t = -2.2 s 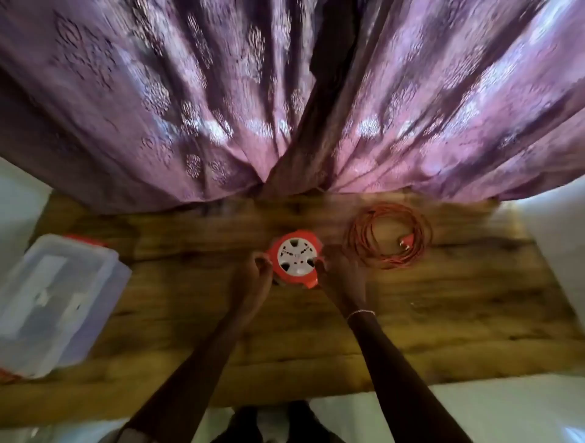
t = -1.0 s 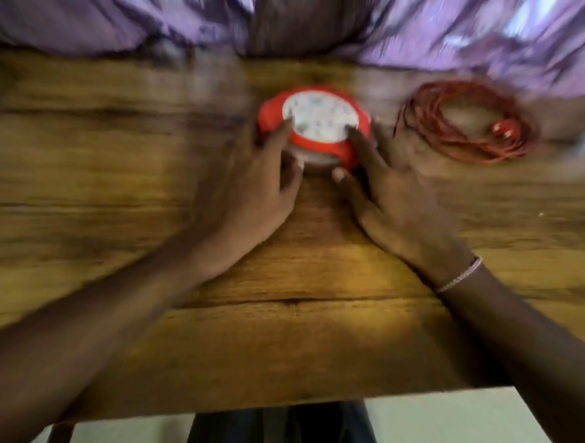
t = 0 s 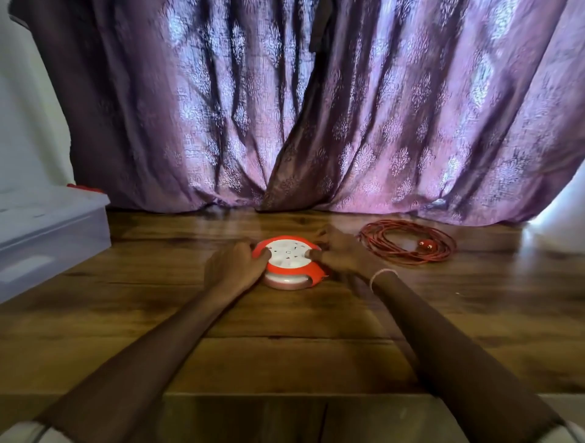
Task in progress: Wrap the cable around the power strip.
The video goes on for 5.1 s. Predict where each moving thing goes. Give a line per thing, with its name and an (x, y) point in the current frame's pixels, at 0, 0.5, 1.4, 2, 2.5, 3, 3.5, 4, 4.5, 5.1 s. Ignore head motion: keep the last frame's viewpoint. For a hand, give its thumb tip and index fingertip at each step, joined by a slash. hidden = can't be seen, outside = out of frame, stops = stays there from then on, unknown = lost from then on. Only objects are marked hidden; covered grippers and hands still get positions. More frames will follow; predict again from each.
round orange and white power strip reel: (288, 259) (282, 252) (259, 240) (259, 239) (260, 241) (261, 239) (256, 237) (264, 240) (272, 230) (276, 231)
left hand: (271, 250)/(258, 245) (270, 237)/(268, 228) (234, 221)/(242, 225) (233, 222)/(241, 226) (233, 223)/(240, 225) (234, 219)/(239, 223) (227, 217)/(232, 220) (236, 216)/(244, 220) (250, 207)/(254, 197) (252, 206)/(260, 195)
right hand: (306, 254)/(313, 239) (299, 245)/(305, 227) (304, 256)/(303, 247) (297, 255)/(302, 249) (298, 261)/(311, 238) (299, 261)/(311, 240) (301, 262)/(303, 241) (299, 266)/(307, 242) (264, 249)/(272, 215) (290, 216)/(304, 227)

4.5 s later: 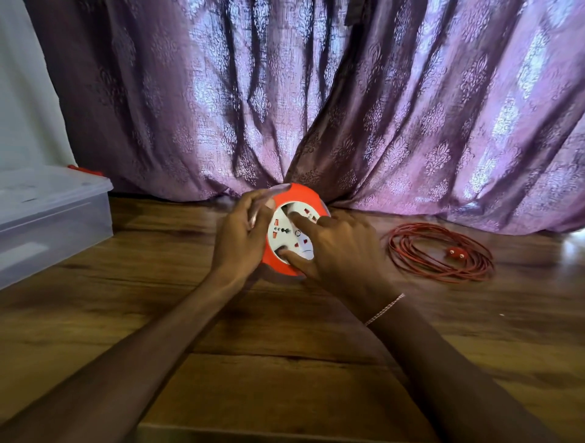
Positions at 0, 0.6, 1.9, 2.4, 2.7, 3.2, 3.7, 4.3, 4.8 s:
left hand: (269, 202)/(274, 191) (271, 201)/(281, 189) (272, 200)/(282, 188) (272, 197)/(281, 187) (277, 196)/(286, 185) (267, 197)/(280, 185) (268, 202)/(276, 193) (262, 207)/(256, 206) (253, 203)/(252, 210)
right hand: (282, 251)/(293, 213) (314, 215)/(329, 228) (305, 246)/(290, 222) (296, 253)/(285, 221) (285, 228)/(312, 216) (300, 247)/(280, 216) (294, 255)/(274, 226) (270, 251)/(280, 207) (298, 250)/(277, 226)

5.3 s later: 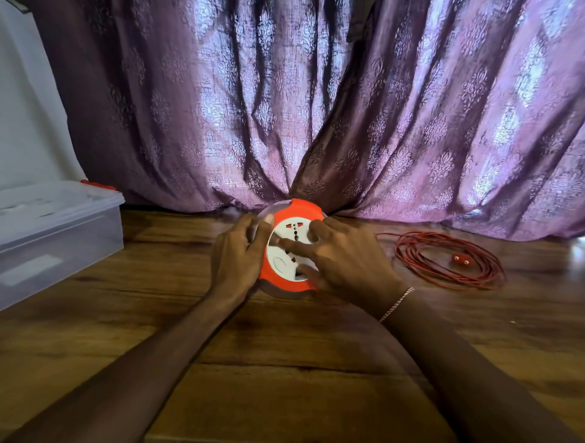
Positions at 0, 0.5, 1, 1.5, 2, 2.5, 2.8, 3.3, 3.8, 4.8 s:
left hand: (268, 215)/(262, 230) (262, 211)/(262, 222) (262, 210)/(263, 224) (264, 210)/(259, 219) (267, 211)/(264, 222) (272, 211)/(264, 221) (264, 209)/(261, 216) (270, 213)/(261, 230) (265, 210)/(258, 218) (268, 211)/(258, 230)
right hand: (298, 265)/(279, 237) (292, 256)/(295, 222) (295, 261)/(285, 226) (295, 251)/(300, 217) (302, 260)/(279, 235) (292, 247)/(309, 220) (308, 257)/(280, 227) (282, 256)/(300, 219) (287, 258)/(279, 224) (291, 264)/(285, 229)

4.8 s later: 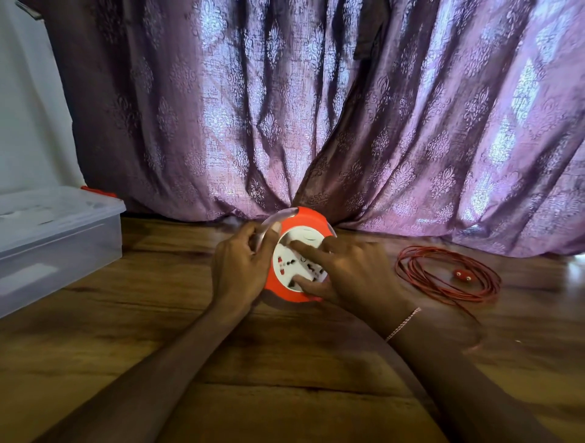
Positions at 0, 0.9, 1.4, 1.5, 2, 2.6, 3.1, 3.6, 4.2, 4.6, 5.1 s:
right hand: (296, 279)/(291, 242) (303, 281)/(288, 244) (297, 264)/(305, 235) (307, 270)/(292, 236) (308, 273)/(282, 254) (294, 255)/(317, 235) (306, 274)/(281, 246) (296, 248)/(328, 247) (306, 274)/(286, 245) (293, 247)/(324, 245) (307, 272)/(281, 244)

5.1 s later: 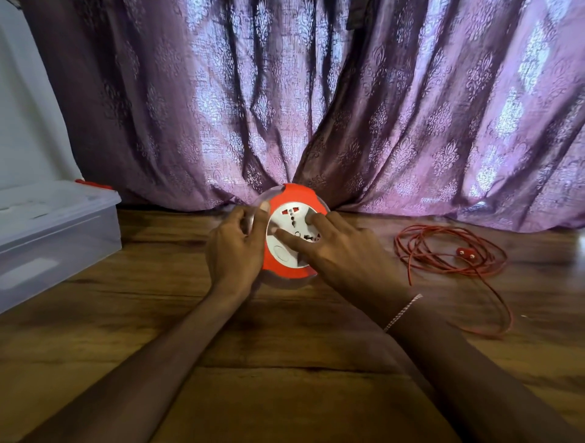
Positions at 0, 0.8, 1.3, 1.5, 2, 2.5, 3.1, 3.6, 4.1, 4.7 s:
round orange and white power strip reel: (292, 233) (296, 233) (297, 233) (300, 229) (286, 223) (300, 231) (288, 224) (299, 235) (293, 226) (296, 229)
left hand: (264, 203)/(259, 219) (268, 204)/(259, 221) (268, 202)/(261, 218) (272, 200)/(266, 213) (252, 194)/(248, 217) (273, 201)/(264, 216) (257, 197)/(251, 220) (274, 205)/(266, 215) (265, 199)/(257, 216) (271, 200)/(262, 214)
right hand: (306, 255)/(278, 227) (298, 242)/(313, 220) (295, 259)/(282, 220) (285, 234)/(312, 211) (310, 240)/(299, 207) (286, 250)/(299, 210) (311, 239)/(302, 205) (287, 252)/(298, 212) (282, 241)/(296, 210) (292, 255)/(290, 218)

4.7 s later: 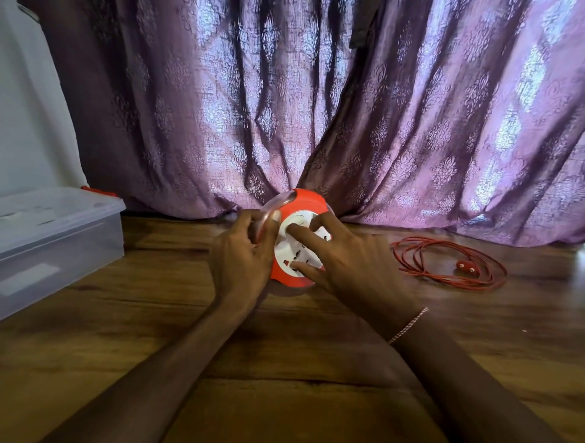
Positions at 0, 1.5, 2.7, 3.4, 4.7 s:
left hand: (274, 211)/(265, 224) (278, 212)/(268, 225) (267, 210)/(256, 230) (285, 217)/(271, 229) (282, 217)/(271, 230)
right hand: (294, 266)/(293, 229) (289, 234)/(320, 231) (289, 270)/(284, 222) (299, 232)/(321, 241) (306, 226)/(322, 242)

